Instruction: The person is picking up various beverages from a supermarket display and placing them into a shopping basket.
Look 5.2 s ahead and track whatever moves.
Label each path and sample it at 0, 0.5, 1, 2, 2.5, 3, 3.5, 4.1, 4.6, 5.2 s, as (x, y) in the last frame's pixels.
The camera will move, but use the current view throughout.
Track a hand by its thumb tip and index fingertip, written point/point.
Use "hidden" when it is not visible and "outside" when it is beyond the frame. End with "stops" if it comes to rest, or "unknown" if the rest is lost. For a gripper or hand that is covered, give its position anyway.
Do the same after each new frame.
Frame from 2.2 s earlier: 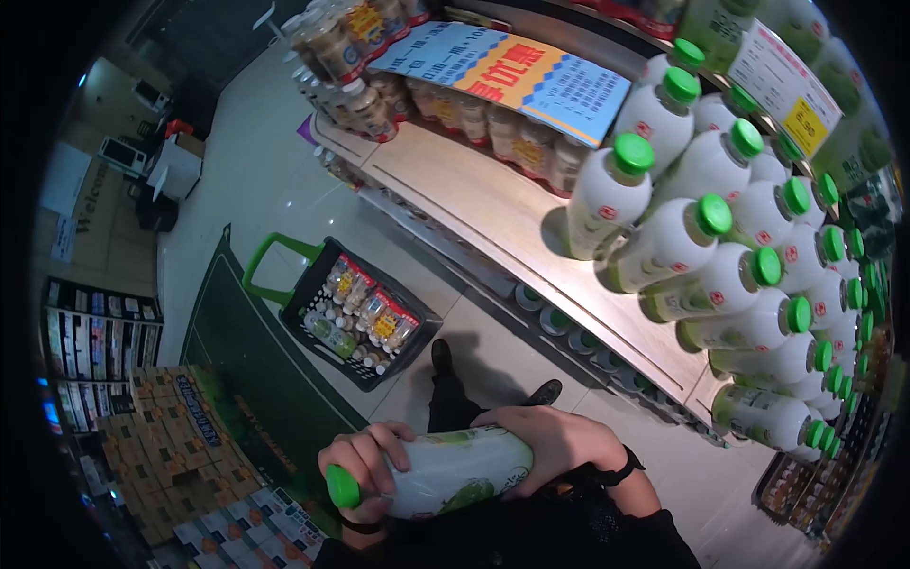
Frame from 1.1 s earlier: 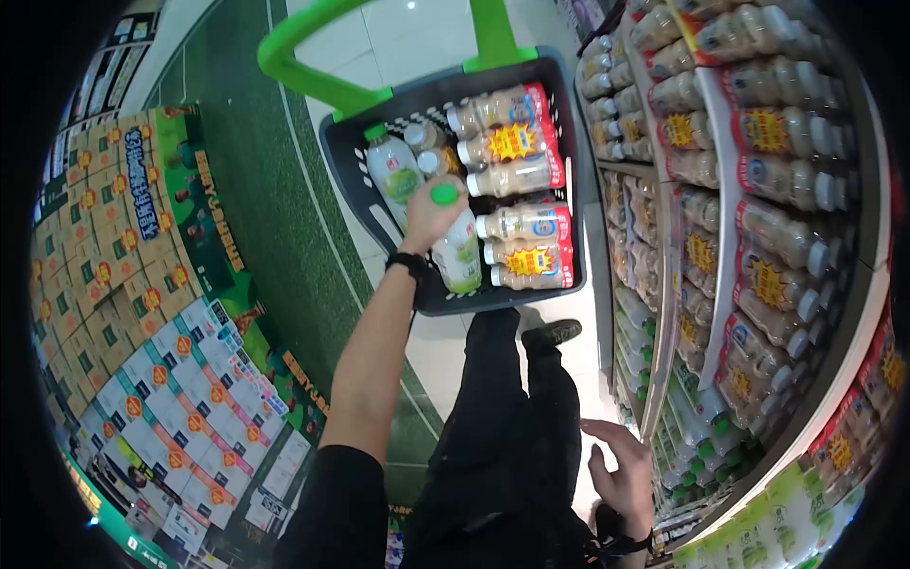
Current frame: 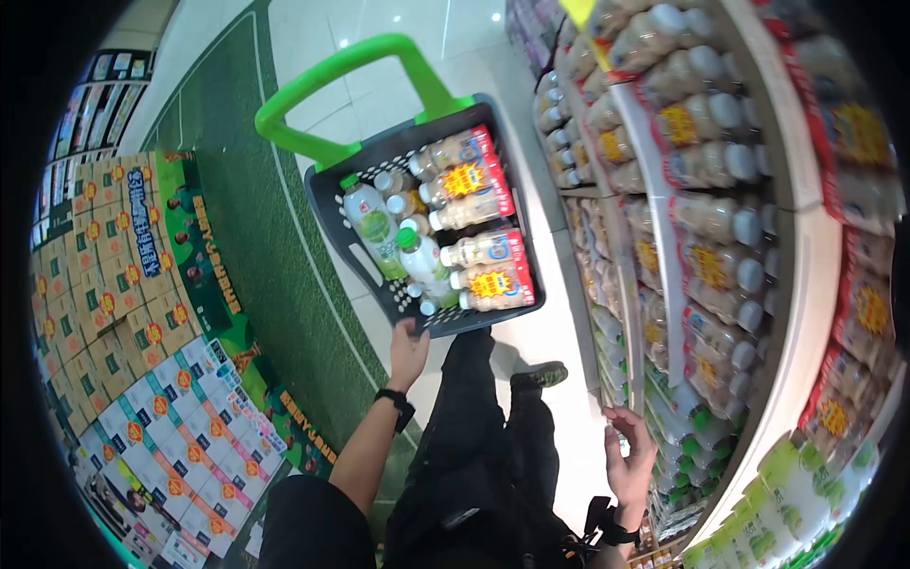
white coconut water bottle with green cap: (729, 557) (729, 557) (729, 557) (741, 564) outside outside hidden outside outside outside
left hand: (427, 329)/(412, 318) (585, 424)/(580, 413) (725, 506)/(721, 503) outside outside outside unknown
right hand: (609, 429)/(614, 409) (756, 546)/(764, 540) outside outside outside unknown

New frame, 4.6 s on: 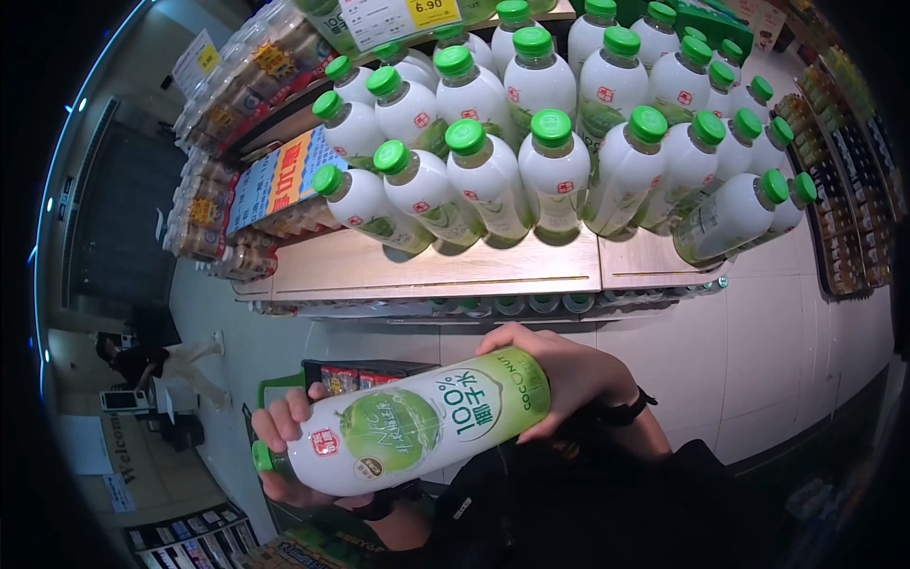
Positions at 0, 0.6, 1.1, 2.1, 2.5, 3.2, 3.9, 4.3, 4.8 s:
white coconut water bottle with green cap: (408, 425) (358, 462) (333, 485) (371, 449) (380, 448) (379, 435) stops
left hand: (269, 476)/(281, 447) (282, 483)/(289, 477) (320, 474)/(316, 481) (352, 448)/(350, 454) (355, 442)/(351, 449) (419, 443)/(414, 440) (521, 368)/(517, 364) (584, 346)/(581, 339) (538, 379)/(534, 377)
right hand: (524, 435)/(482, 351) (414, 443)/(383, 400) (395, 408)/(393, 375) (367, 395)/(370, 372) (386, 404)/(391, 385) (458, 402)/(456, 380) (678, 332)/(680, 318) (689, 291)/(690, 278) (698, 272)/(694, 267)

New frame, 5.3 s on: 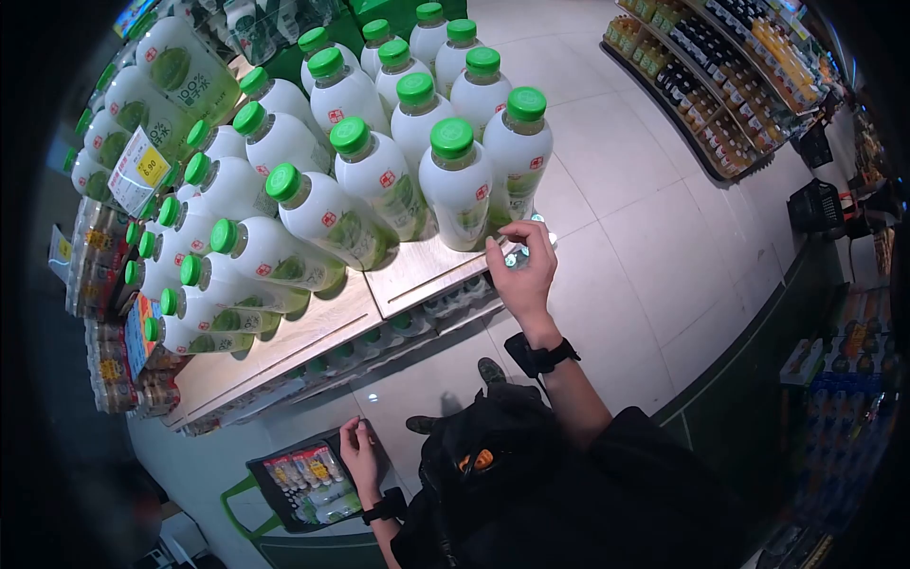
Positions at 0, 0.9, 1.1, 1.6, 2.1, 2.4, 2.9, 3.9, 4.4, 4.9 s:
white coconut water bottle with green cap: (456, 188) (452, 201) (461, 224) (477, 308) (420, 383) (408, 363) (413, 380) (400, 503) outside outside
left hand: (360, 420)/(361, 416) (373, 426)/(366, 414) (368, 424)/(362, 411) (370, 409)/(389, 385) (346, 492)/(326, 416) (420, 523)/(303, 465) (377, 551)/(299, 471) outside/(283, 529) outside outside
right hand: (491, 241)/(506, 229) (421, 189)/(440, 156) (431, 219)/(455, 199) (568, 297)/(574, 269) (512, 295)/(441, 265) (468, 418)/(349, 319) (443, 507)/(361, 429) (431, 549)/(370, 490) outside (354, 563)/(306, 552)

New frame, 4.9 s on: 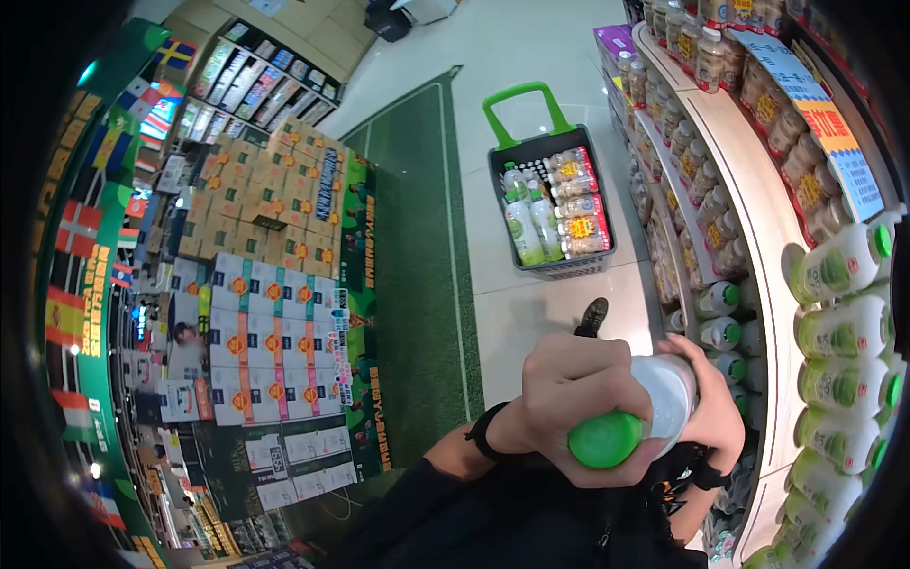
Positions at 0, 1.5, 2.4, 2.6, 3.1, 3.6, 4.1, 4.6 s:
white coconut water bottle with green cap: (647, 405) (557, 183) (557, 187) (566, 195) stops
left hand: (653, 435)/(644, 405) (564, 178)/(559, 174) (552, 180)/(530, 175) (555, 184)/(532, 177) (651, 225)/(656, 219) (780, 307)/(781, 303) (808, 340)/(810, 336) (827, 479)/(833, 455)
right hand: (656, 427)/(674, 338) (691, 235)/(702, 231) (691, 215)/(705, 214) (707, 224)/(716, 220) (792, 302)/(789, 308) unknown

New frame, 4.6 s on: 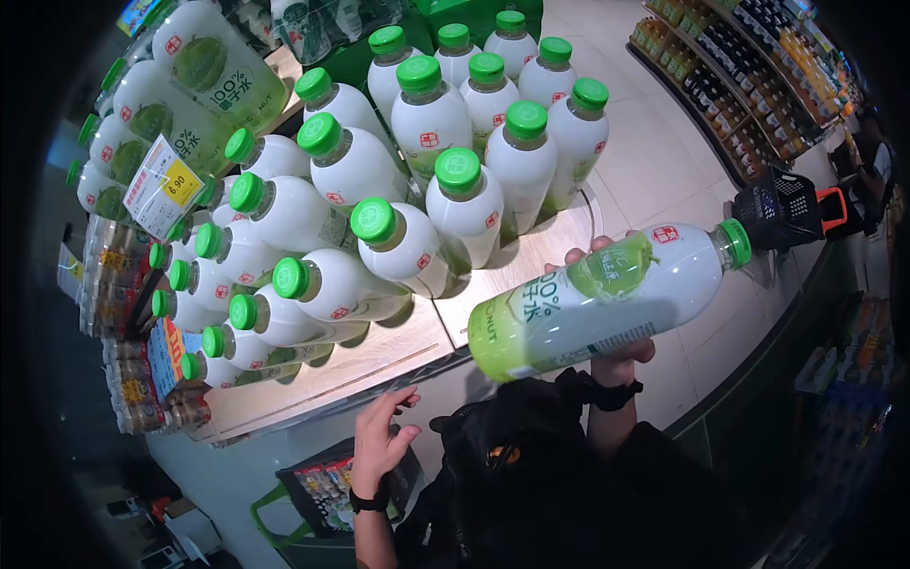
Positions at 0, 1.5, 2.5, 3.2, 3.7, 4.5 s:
white coconut water bottle with green cap: (604, 299) (403, 381) (362, 531) (354, 504) (317, 549) (338, 535)
left hand: (423, 424)/(415, 381) (431, 505)/(327, 507) outside (291, 548)/(282, 551) (297, 556)/(300, 562) (335, 553)/(347, 552)
right hand: (639, 364)/(613, 231) (388, 561)/(336, 494) (399, 513)/(292, 468) (346, 517)/(326, 482) (322, 502)/(311, 480) (318, 502)/(312, 481)

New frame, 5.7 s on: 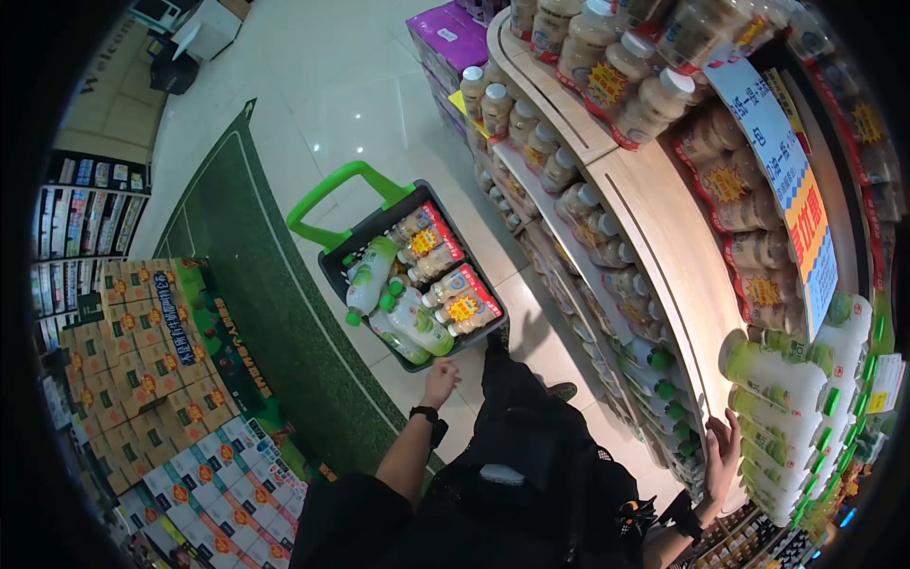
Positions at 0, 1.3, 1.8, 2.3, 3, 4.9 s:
left hand: (445, 358)/(442, 353) (582, 424)/(576, 419) (611, 421)/(608, 418) (588, 432)/(584, 430) (416, 369)/(403, 365) unknown
right hand: (710, 431)/(726, 407) (764, 471)/(764, 471) (767, 475)/(769, 473) (762, 472)/(763, 469) (728, 467)/(726, 478) unknown

